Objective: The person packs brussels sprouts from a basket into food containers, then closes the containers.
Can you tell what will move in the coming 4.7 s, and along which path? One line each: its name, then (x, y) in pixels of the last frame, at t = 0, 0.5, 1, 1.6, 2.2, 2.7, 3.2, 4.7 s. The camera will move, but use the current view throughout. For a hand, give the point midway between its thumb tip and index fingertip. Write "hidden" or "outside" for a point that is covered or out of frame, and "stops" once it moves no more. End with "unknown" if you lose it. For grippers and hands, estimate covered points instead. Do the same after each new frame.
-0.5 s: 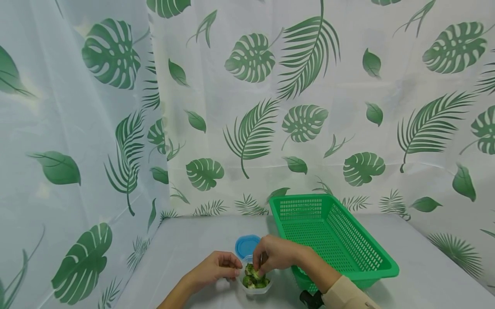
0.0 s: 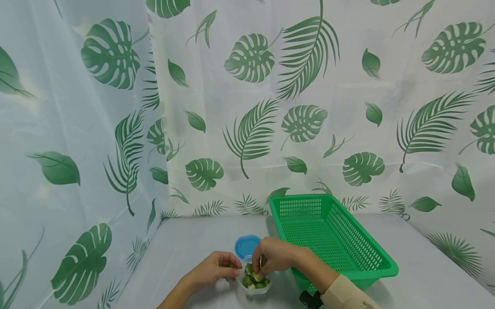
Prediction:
left hand: (249, 269) (249, 269) (249, 269) (250, 268) (247, 248) (248, 243) (248, 241) (247, 232)
right hand: (266, 276) (265, 276) (261, 270) (249, 228) (246, 232) (255, 233) (265, 234) (262, 233)

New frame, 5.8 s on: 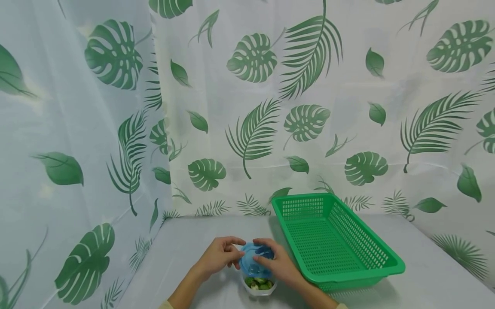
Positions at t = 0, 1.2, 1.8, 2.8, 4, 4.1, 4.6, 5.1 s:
blue plastic lid: (256, 260) (258, 270) (259, 273) stops
left hand: (254, 248) (255, 259) stops
right hand: (261, 247) (260, 258) (262, 256) (262, 257) (263, 255) stops

